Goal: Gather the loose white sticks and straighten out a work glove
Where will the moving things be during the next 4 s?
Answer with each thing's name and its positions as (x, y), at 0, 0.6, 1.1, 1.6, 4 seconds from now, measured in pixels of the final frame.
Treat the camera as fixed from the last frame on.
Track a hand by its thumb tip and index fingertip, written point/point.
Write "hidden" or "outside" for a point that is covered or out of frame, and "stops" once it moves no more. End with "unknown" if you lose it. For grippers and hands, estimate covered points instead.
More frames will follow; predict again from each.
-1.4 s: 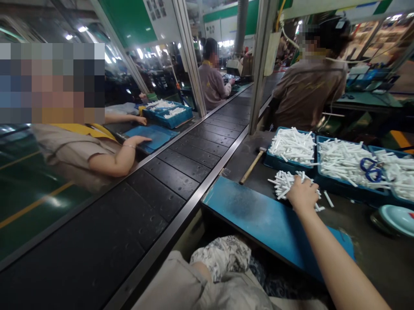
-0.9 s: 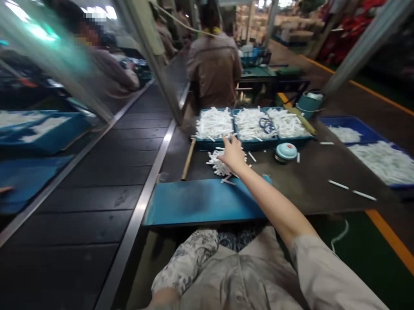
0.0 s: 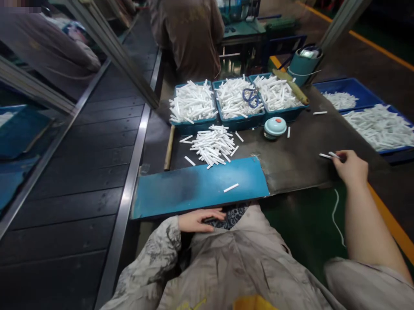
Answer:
white stick: (334, 156) (295, 133) (299, 128) hidden hidden
white stick: (325, 156) (294, 130) (301, 121) hidden hidden
white stick: (289, 132) (290, 133) (301, 120) hidden hidden
white stick: (231, 187) (231, 187) (238, 215) (224, 234) hidden
left hand: (216, 228)/(226, 216) (234, 217)/(236, 207) (235, 216)/(236, 213) (225, 223)/(224, 222) (183, 134)/(184, 130)
right hand: (336, 160)/(339, 155) (293, 134)/(294, 130) (298, 128)/(300, 118) (219, 139)/(211, 129) (352, 13)/(359, 4)

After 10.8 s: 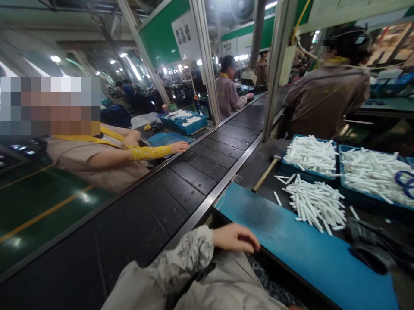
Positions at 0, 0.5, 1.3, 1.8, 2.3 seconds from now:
wooden-handled hammer: (266, 174) (271, 168) (277, 156) stops
left hand: (255, 252)/(260, 251) (266, 180)/(261, 170) (276, 160)/(272, 158) (255, 188)/(256, 194) (239, 260)/(244, 259)

